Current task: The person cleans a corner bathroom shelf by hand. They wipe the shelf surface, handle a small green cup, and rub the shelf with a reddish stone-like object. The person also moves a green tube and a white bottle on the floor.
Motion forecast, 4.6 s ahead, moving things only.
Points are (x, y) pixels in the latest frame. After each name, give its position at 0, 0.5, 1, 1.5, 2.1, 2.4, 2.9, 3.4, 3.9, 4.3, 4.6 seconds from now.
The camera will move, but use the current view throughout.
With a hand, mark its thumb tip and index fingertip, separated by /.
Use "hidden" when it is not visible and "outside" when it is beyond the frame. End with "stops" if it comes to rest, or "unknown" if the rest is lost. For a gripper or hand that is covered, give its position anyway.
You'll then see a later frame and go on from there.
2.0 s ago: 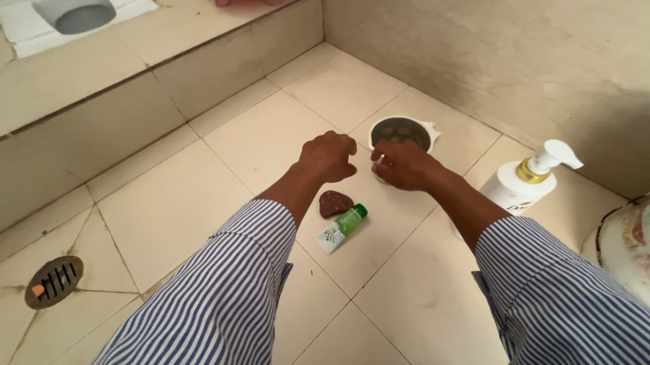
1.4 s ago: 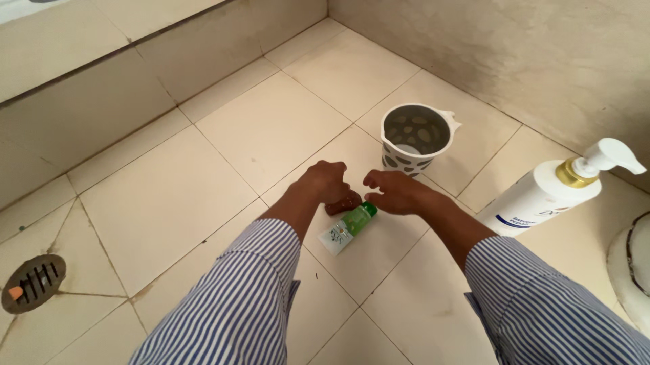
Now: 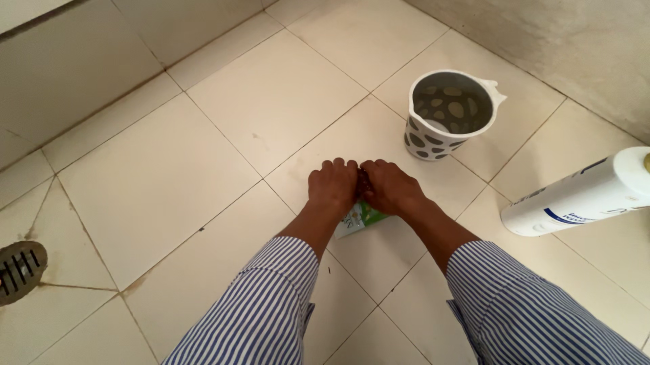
reddish-brown speckled stone: (362, 182) (364, 180) (387, 144) (491, 62) hidden hidden hidden hidden hidden hidden hidden
left hand: (358, 197)/(348, 175) (361, 199)/(350, 175) (380, 162)/(382, 125) (433, 107)/(444, 38) (576, 38)/outside outside unknown
right hand: (362, 193)/(368, 181) (363, 199)/(362, 173) (387, 172)/(390, 124) (443, 106)/(456, 33) (589, 49)/outside outside unknown

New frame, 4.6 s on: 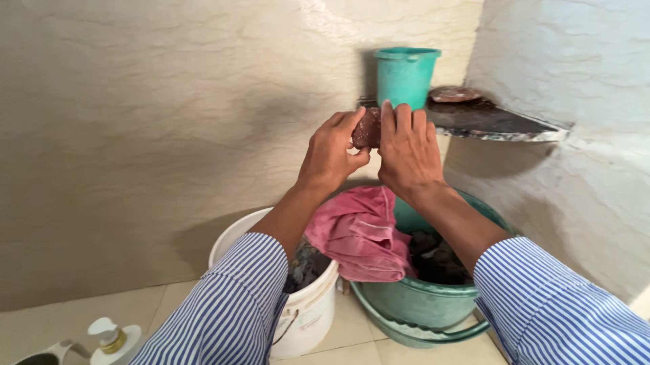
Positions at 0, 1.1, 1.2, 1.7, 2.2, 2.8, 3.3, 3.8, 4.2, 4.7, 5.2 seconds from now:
reddish-brown speckled stone: (369, 128) (487, 97) (489, 99) (481, 106) (473, 110) (470, 116) stops
left hand: (365, 149)/(364, 108) (447, 133)/(435, 101) (450, 134)/(441, 113) (456, 129)/(443, 137) (451, 132)/(437, 131) (452, 136)/(443, 127) (452, 137)/(445, 123) (454, 136)/(447, 124) (455, 135)/(448, 123) stops
right hand: (388, 152)/(388, 101) (473, 119)/(497, 95) (475, 120)/(499, 96) (467, 129)/(489, 113) (465, 130)/(485, 115) (462, 133)/(478, 120) (461, 136)/(475, 122) (460, 138)/(472, 122) (459, 137)/(470, 123) (464, 137)/(471, 125) (468, 137)/(473, 125)

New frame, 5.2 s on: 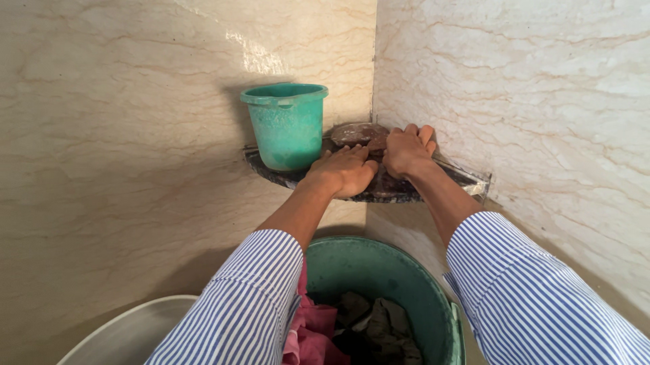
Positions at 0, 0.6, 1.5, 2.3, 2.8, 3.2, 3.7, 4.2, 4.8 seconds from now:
small green plastic mug: (286, 126) (286, 126) (286, 126) (286, 126) (286, 126) (286, 126) (263, 123) (241, 123) (149, 177)
right hand: (389, 158)/(394, 142) (386, 162)/(402, 141) (377, 163)/(358, 145) (373, 172)/(372, 148) (322, 141)/(345, 74) (309, 145)/(314, 99) (292, 130)/(282, 89) (257, 79)/(275, 82) (188, 97)/(220, 120)

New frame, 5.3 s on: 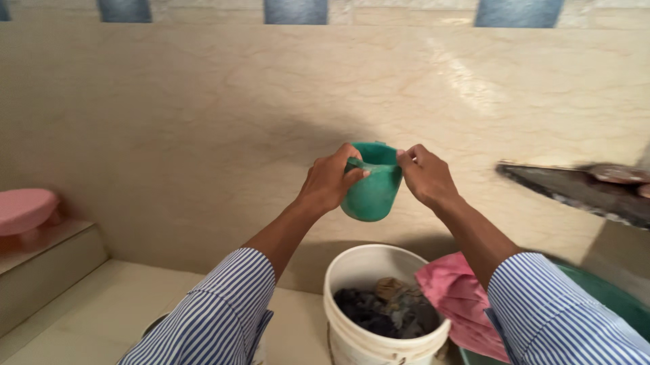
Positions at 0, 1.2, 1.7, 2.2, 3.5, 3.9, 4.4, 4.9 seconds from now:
small green plastic mug: (372, 181) (171, 265) (124, 317) (106, 356) outside outside outside outside
left hand: (367, 172)/(355, 161) (150, 286)/(142, 271) (92, 352)/(87, 338) outside outside outside outside outside
right hand: (398, 151)/(405, 162) (193, 250)/(201, 240) (146, 304)/(150, 290) (127, 346)/(130, 331) (128, 364)/(132, 351) (128, 364)/(132, 353) outside/(133, 356) (143, 363)/(155, 359)

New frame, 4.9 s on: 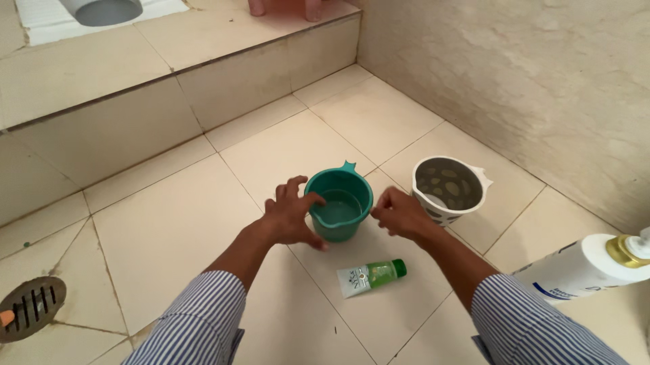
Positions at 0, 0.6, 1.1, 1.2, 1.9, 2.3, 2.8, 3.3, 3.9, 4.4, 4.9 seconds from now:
green and white tube: (371, 276) (371, 276) (376, 270) (378, 270) (400, 260) (446, 175) outside hidden hidden hidden hidden
left hand: (323, 250)/(323, 206) (381, 254)/(389, 244) (357, 298)/(357, 261) (359, 299)/(357, 260) (387, 259)/(385, 244) (413, 172)/(412, 163) outside unknown
right hand: (372, 211)/(382, 212) (399, 277)/(384, 243) (402, 276)/(390, 258) (401, 275)/(391, 258) (410, 279)/(402, 253) (454, 201)/(448, 171) outside unknown

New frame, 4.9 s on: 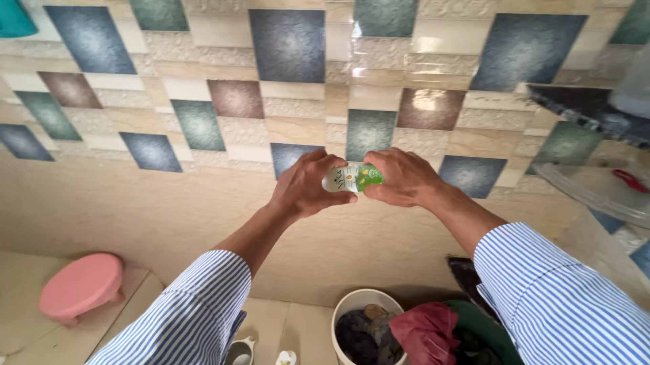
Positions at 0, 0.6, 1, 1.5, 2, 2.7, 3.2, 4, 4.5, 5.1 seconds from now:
green and white tube: (355, 177) (429, 152) (488, 148) (569, 124) (613, 115) (628, 125) (643, 128) (638, 137) (643, 139) (625, 136)
brownish mesh scrubber: hidden outside outside outside outside outside outside (609, 78) (614, 82) (612, 73)
left hand: (352, 203)/(341, 168) (428, 174)/(416, 148) (486, 170)/(475, 141) (568, 145)/(548, 120) (617, 134)/(587, 115) (634, 137)/(616, 111) (633, 142)/(622, 118) (644, 128)/(612, 128) (638, 123)/(610, 131) (593, 110)/(583, 114)
right hand: (373, 193)/(371, 173) (452, 150)/(448, 144) (515, 128)/(513, 143) (607, 97)/(598, 117) outside/(648, 98) outside (628, 114)/(639, 87) (602, 110)/(598, 89) (623, 100)/(617, 98) (609, 131)/(601, 119)

